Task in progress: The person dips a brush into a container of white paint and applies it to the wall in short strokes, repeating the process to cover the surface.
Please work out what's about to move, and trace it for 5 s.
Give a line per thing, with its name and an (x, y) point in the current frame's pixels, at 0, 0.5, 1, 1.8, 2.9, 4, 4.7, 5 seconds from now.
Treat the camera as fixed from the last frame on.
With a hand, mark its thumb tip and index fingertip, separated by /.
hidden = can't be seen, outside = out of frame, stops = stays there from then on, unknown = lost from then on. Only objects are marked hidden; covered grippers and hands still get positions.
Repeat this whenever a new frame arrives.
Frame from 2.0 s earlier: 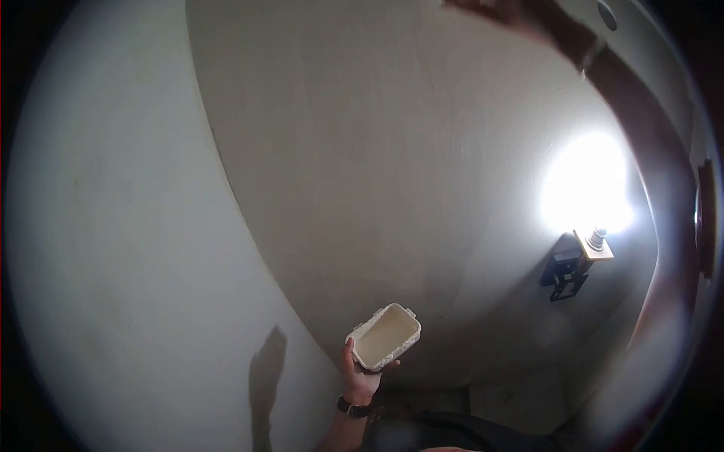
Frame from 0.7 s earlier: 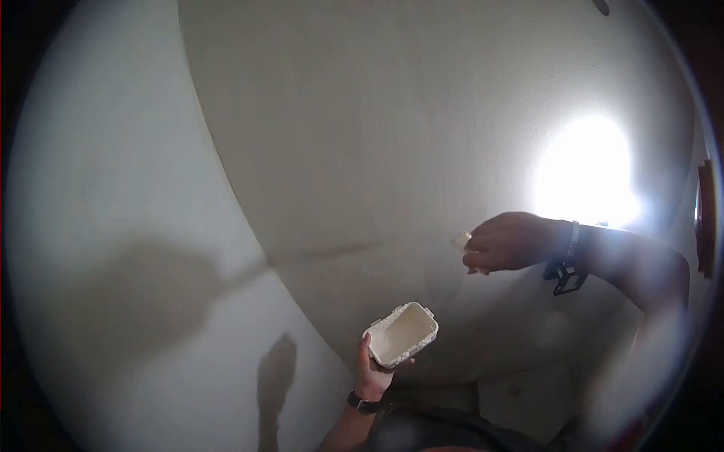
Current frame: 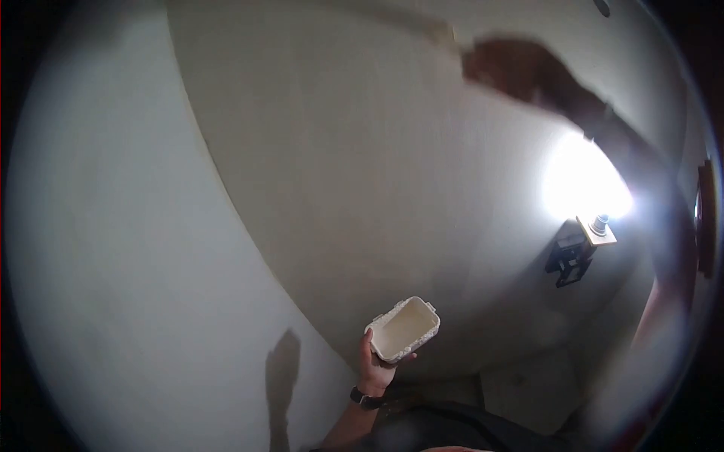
white plastic paint container: (403, 329) (402, 329) (401, 330) (403, 327) hidden (388, 303) stops
white paintbrush: (455, 44) (436, 136) (477, 122) (442, 294) (307, 235) (412, 272) (391, 290) (427, 275)
left hand: (368, 331)/(390, 319) (368, 330)/(391, 319) (367, 329)/(390, 318) (368, 328)/(387, 318) (332, 310)/(355, 308) (346, 294)/(368, 290) (354, 289)/(377, 289) (357, 297)/(374, 291)
right hand: (473, 78)/(473, 74) (464, 145)/(455, 133) (499, 155)/(498, 146) (466, 313)/(465, 300) (356, 269)/(335, 253) (452, 294)/(449, 276) (435, 304)/(420, 294) (459, 274)/(456, 268)

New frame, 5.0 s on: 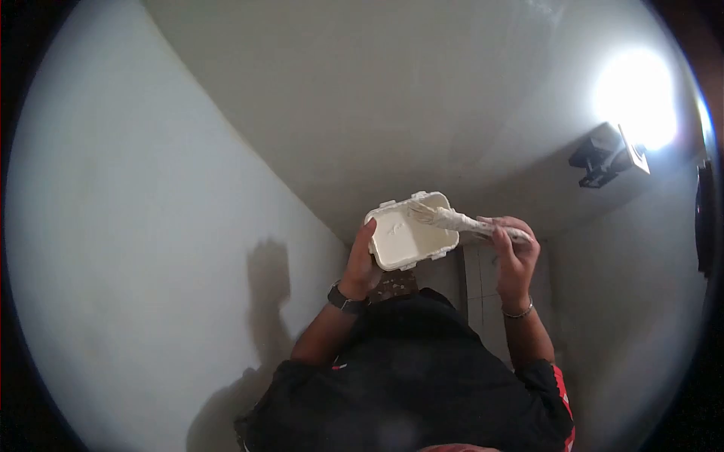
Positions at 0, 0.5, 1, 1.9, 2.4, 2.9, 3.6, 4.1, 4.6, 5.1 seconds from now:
white plastic paint container: (412, 232) (417, 230) (416, 230) (413, 229) (410, 231) (416, 228) (416, 231) (426, 227) stops
white paintbrush: (458, 221) (461, 238) (501, 203) (520, 143) (495, 193) (526, 141) (538, 130) (483, 215) (434, 225) (468, 222)
right hand: (491, 237)/(490, 225) (483, 263)/(478, 257) (508, 226)/(499, 222) (526, 173)/(517, 166) (501, 211)/(493, 209) (534, 177)/(525, 166) (546, 165)/(534, 157) (515, 239)/(511, 216) (480, 232)/(456, 218) (498, 238)/(486, 237)

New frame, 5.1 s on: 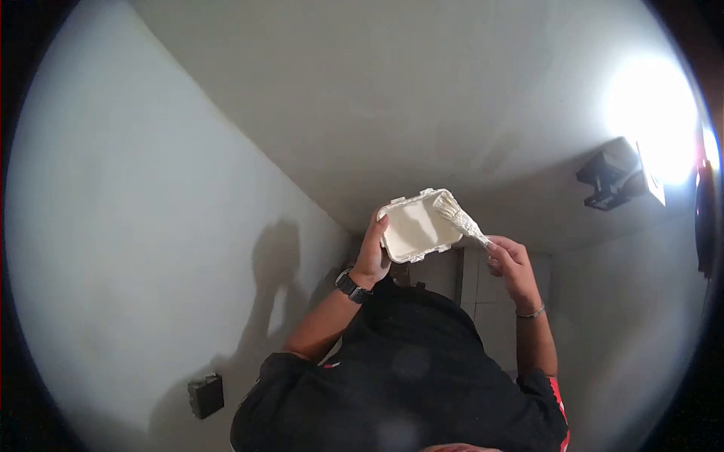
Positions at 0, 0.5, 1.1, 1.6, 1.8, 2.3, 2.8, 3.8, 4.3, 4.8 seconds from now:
white paintbrush: (465, 224) (482, 217) (523, 136) (496, 172) (525, 134) (501, 165) (529, 121) (553, 115) (511, 170) (532, 125)
right hand: (492, 245)/(482, 241) (494, 240)/(481, 237) (534, 173)/(523, 164) (504, 196)/(495, 195) (535, 163)/(522, 157) (509, 191)/(502, 189) (540, 160)/(527, 152) (561, 159)/(549, 149) (518, 195)/(510, 195) (543, 167)/(533, 160)

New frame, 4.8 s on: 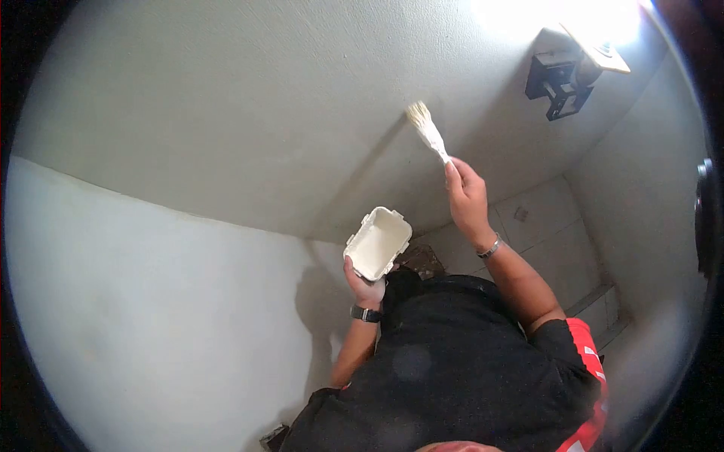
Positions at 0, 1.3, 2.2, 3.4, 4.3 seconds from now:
white plastic paint container: (378, 243) (392, 245) (386, 242) stops
white paintbrush: (430, 134) (399, 238) (460, 208) (466, 140) (461, 134)
left hand: (344, 257)/(359, 236) (356, 249)/(374, 234) stops
right hand: (452, 168)/(445, 162) (428, 239)/(422, 231) (477, 229)/(469, 230) (485, 161)/(476, 163) (480, 158)/(473, 159)

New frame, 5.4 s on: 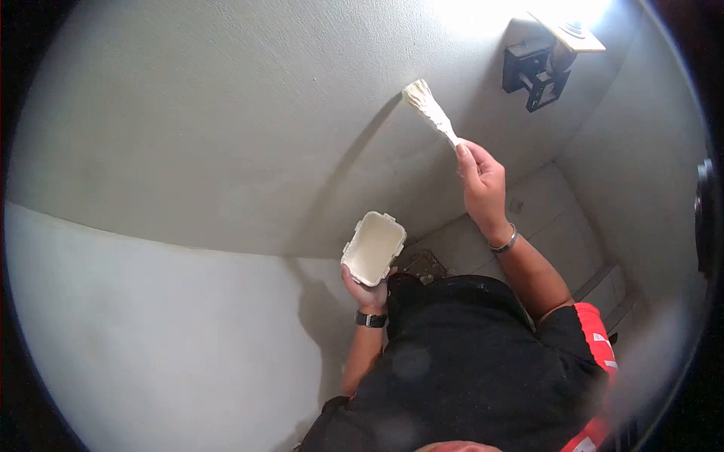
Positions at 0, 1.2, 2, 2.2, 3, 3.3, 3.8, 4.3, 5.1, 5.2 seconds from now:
white plastic paint container: (373, 249) (370, 253) (425, 207) (425, 213) (408, 240) (410, 240) (407, 239) (406, 238) (413, 234) (414, 234)
white paintbrush: (437, 116) (452, 176) (466, 151) (475, 142) (487, 143) (474, 117) (410, 238) (405, 241) (474, 225) (491, 213)
left hand: (341, 265)/(356, 243) (338, 270)/(353, 248) (407, 205)/(416, 191) (397, 213)/(406, 199) (375, 253)/(394, 232) (376, 246)/(390, 227) (375, 239)/(391, 224) (374, 238)/(389, 224) (380, 241)/(399, 224) (379, 242)/(400, 224)
right hand: (463, 149)/(452, 147) (465, 188)/(466, 190) (476, 164)/(473, 163) (480, 160)/(479, 164) (500, 159)/(497, 161) (500, 153)/(492, 143) (449, 232)/(427, 230) (443, 234)/(420, 233) (498, 242)/(490, 247) (511, 234)/(503, 237)

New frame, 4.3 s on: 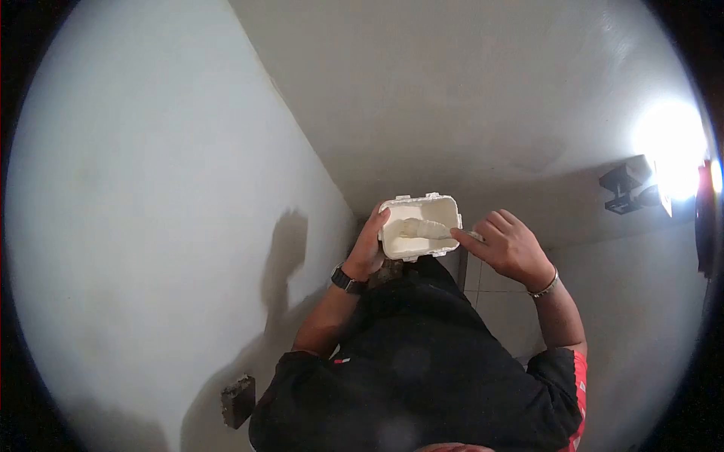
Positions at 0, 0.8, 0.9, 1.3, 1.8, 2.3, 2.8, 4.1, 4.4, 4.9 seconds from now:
white paintbrush: (434, 231) (484, 251) (499, 248) (518, 210) (521, 218) (541, 192) (552, 191) (537, 190) (528, 209) (555, 180)
left hand: (387, 209)/(405, 203) (394, 215)/(417, 209) (395, 216)/(418, 209) (393, 207)/(410, 206) (389, 211)/(405, 207) (398, 213)/(416, 206) (400, 213)/(417, 206) (392, 215)/(413, 209) stops
right hand: (478, 245)/(460, 231) (499, 278)/(488, 279) (508, 276)/(498, 276) (528, 229)/(521, 230) (530, 234)/(522, 235) (547, 222)/(541, 217) (559, 216)/(551, 214) (542, 217)/(535, 215) (534, 227)/(528, 227) (560, 209)/(552, 205)

